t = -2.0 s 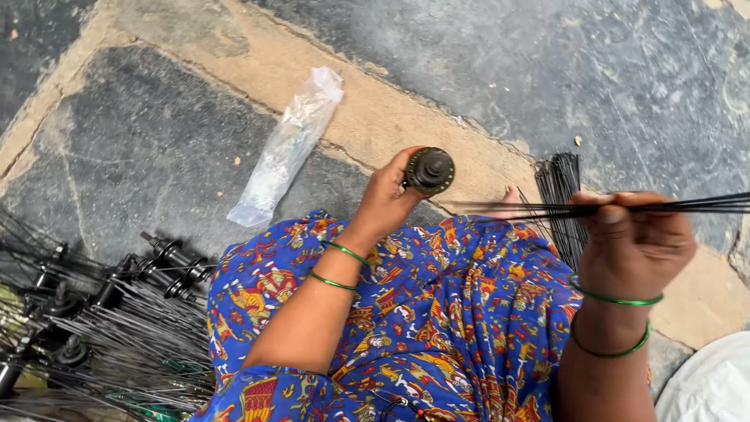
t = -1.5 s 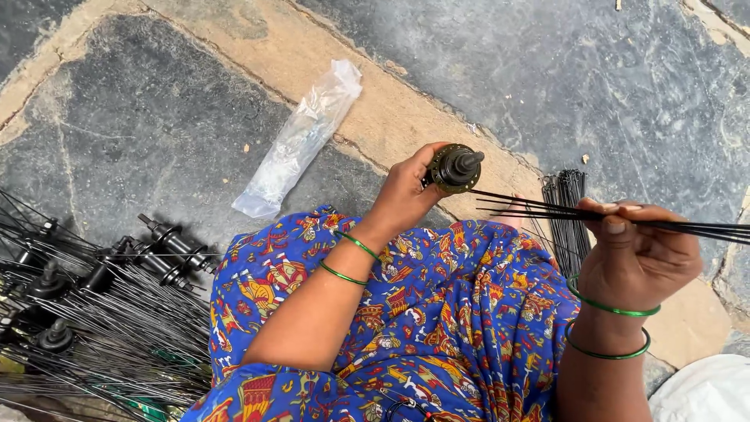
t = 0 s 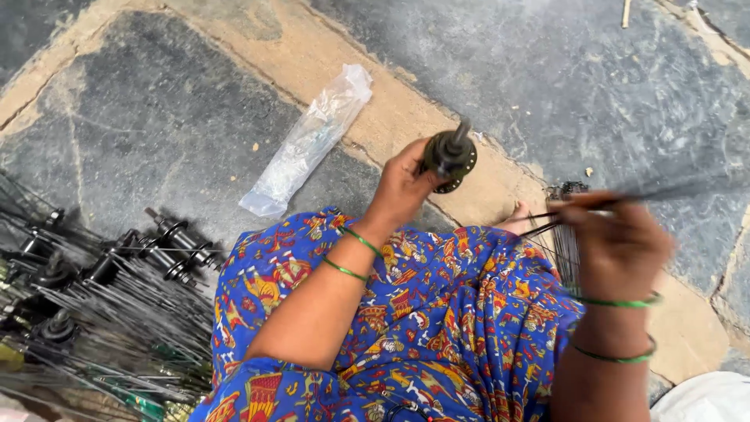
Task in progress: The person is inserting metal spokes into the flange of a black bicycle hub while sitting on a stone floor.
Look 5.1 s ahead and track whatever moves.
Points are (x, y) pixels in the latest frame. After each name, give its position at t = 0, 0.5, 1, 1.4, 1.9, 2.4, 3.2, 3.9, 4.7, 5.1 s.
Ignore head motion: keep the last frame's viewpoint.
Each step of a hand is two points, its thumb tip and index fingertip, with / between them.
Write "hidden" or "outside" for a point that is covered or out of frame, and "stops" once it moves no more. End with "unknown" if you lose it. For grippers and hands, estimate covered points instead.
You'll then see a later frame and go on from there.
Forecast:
black bicycle hub: (450, 156) (464, 161) (470, 166) (465, 156) (455, 159) (462, 159) (456, 133) (387, 98) (457, 139) (466, 138)
bunch of black spokes: (621, 203) (639, 216) (596, 173) (505, 166) (656, 202) (628, 203) (600, 152) (492, 174) (623, 172) (624, 167)
left hand: (449, 171)/(452, 143) (460, 176)/(462, 143) (462, 180)/(467, 148) (461, 171)/(462, 137) (466, 180)/(468, 146) (465, 180)/(464, 145) (455, 157)/(458, 125) (388, 113)/(375, 72) (452, 157)/(460, 128) (458, 155)/(463, 120)
right hand: (572, 212)/(574, 206) (614, 200)/(627, 204) (577, 196)/(560, 194) (492, 211)/(495, 185) (611, 196)/(626, 185) (595, 178)/(607, 184) (567, 151)/(584, 139) (483, 179)/(476, 180) (571, 180)/(544, 186) (570, 171)/(543, 181)

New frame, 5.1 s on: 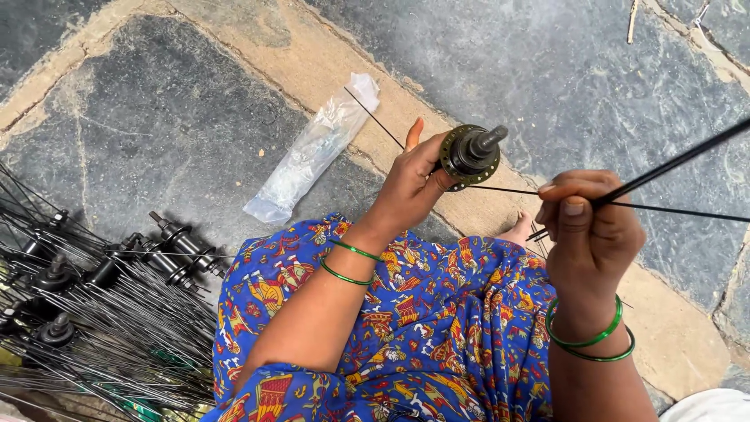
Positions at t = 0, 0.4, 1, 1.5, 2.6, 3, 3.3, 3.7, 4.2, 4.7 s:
black bicycle hub: (470, 154) (456, 149) (441, 142) (452, 152) (456, 147) (461, 151) (463, 153) (448, 142) (456, 155) (458, 153)
bunch of black spokes: (627, 188) (502, 134) (627, 180) (618, 181) (617, 179) (626, 185) (625, 185) (622, 174) (619, 159) (530, 130)
left hand: (462, 169)/(468, 135) (458, 165)/(461, 129) (450, 168)/(453, 127) (459, 175)/(461, 137) (456, 174)/(456, 145) (455, 168)/(459, 135) (457, 169)/(462, 140) (440, 163)/(451, 128) (451, 176)/(460, 135) (459, 175)/(469, 136)
right hand: (574, 190)/(547, 199) (507, 178)/(517, 150) (641, 175)/(649, 171) (601, 174)/(610, 172) (589, 196)/(582, 160) (614, 184)/(631, 180) (603, 179)/(617, 180) (560, 175)/(552, 172) (584, 157)/(578, 156) (514, 190)/(535, 143)

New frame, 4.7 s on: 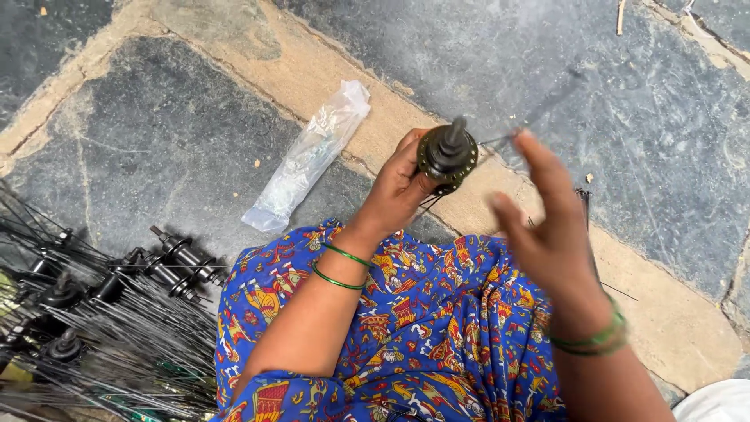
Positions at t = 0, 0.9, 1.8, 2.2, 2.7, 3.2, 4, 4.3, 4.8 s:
black bicycle hub: (446, 155) (484, 168) (484, 164) (480, 157) (486, 164) (476, 153) (472, 147) (475, 147) (481, 153)
bunch of black spokes: hidden hidden (648, 245) (638, 233) (638, 190) (646, 188) (661, 152) (677, 185) (622, 133)
left hand: (448, 177)/(457, 137) (484, 191)/(491, 158) (478, 181)/(481, 150) (474, 175)/(477, 139) (480, 182)/(483, 147) (468, 169)/(475, 140) (465, 167)/(468, 130) (470, 169)/(469, 129) (471, 172)/(476, 135)
right hand: (504, 189)/(521, 142) (583, 267)/(592, 268) (652, 243)/(666, 245) (643, 225)/(654, 229) (572, 191)/(581, 186) (633, 179)/(653, 177) (605, 155)/(617, 150) (697, 194)/(713, 193) (568, 148)/(576, 126)

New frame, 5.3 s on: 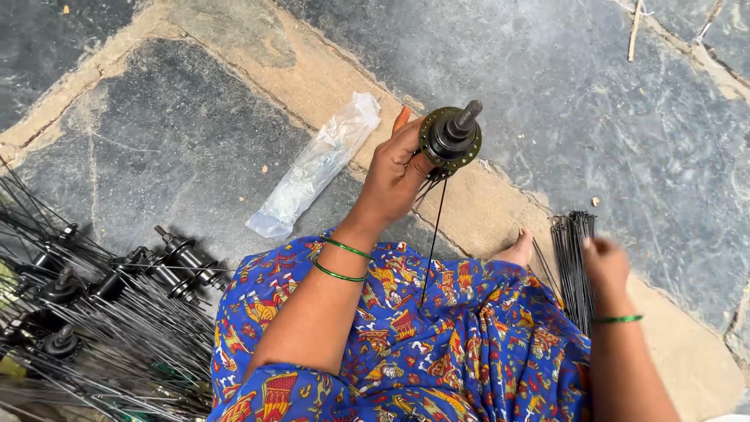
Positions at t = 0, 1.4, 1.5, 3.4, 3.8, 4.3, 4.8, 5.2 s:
black bicycle hub: (449, 138) (475, 157) (477, 157) (484, 163) (491, 177) (483, 168) (485, 171) (478, 172)
bunch of black spokes: hidden hidden (675, 233) (726, 191) (560, 118) (706, 170) (703, 166) (561, 195)
left hand: (440, 149)/(448, 122) (466, 170)/(479, 142) (467, 170)/(480, 143) (474, 177)/(487, 145) (482, 192)/(497, 166) (468, 179)/(489, 153) (470, 182)/(490, 158) (465, 183)/(486, 160)

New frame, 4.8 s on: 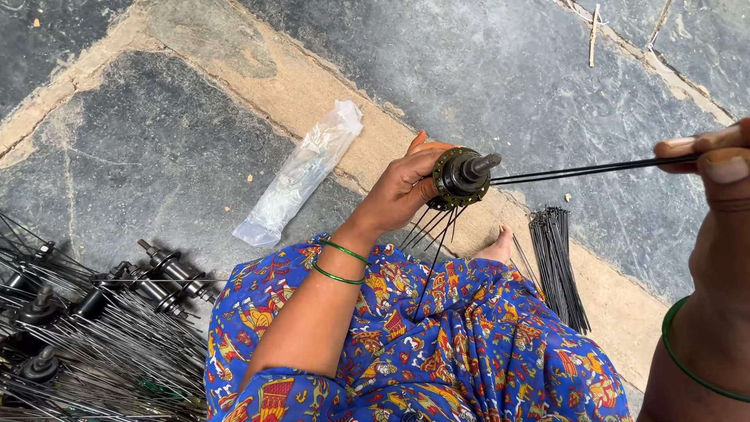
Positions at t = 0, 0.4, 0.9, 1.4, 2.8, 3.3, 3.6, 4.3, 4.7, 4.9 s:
black bicycle hub: (461, 176) (455, 177) (455, 176) (459, 177) (451, 185) (534, 32) (512, 76) (488, 137) (484, 143) (479, 140)
bunch of black spokes: (650, 163) (531, 193) (651, 163) (641, 167) hidden hidden hidden hidden hidden hidden
left hand: (448, 187)/(465, 164) (443, 188)/(461, 166) (437, 181)/(458, 157) (442, 183)/(461, 161) (431, 172)/(459, 164) (386, 120)/(367, 83) (454, 152)/(420, 107) (451, 165)/(441, 148) (450, 162)/(449, 151) (442, 163)/(445, 151)
right hand: (725, 162)/(702, 174) (512, 191)/(508, 170) outside/(716, 169) (738, 172)/(709, 178) (478, 175)/(457, 145) (594, 10)/(586, 5) (542, 59)/(541, 43) (518, 118)/(522, 111) (508, 125)/(511, 117) (499, 126)/(502, 110)

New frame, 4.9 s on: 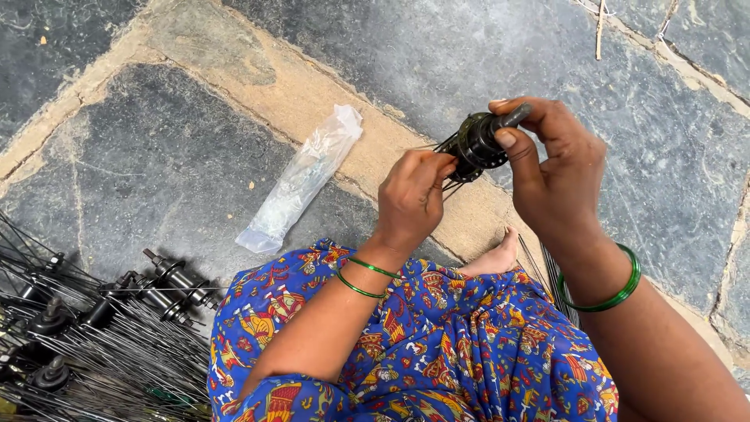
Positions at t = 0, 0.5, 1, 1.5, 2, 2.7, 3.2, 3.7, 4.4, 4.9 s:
black bicycle hub: (479, 143) (485, 148) (475, 173) (405, 154) (447, 172) (463, 178) (464, 179) (466, 179) (476, 194) (465, 184)
bunch of black spokes: hidden hidden hidden hidden (592, 287) (661, 262) (645, 266) (646, 269) (632, 225) (688, 228)
left hand: (443, 166)/(446, 153) (451, 169)/(441, 145) (471, 200)/(462, 168) (408, 171)/(414, 148) (425, 191)/(436, 165) (445, 197)/(452, 164) (449, 197)/(446, 164) (448, 198)/(448, 164) (456, 209)/(456, 177) (451, 204)/(460, 170)
right hand: (499, 129)/(502, 112) (509, 133)/(513, 119) (501, 165)/(504, 147) (575, 272)/(586, 271) (583, 270)/(589, 269) (734, 285)/(725, 285) (654, 253)/(648, 258) (647, 263)/(644, 262) (660, 214)/(639, 206) (667, 231)/(674, 201)

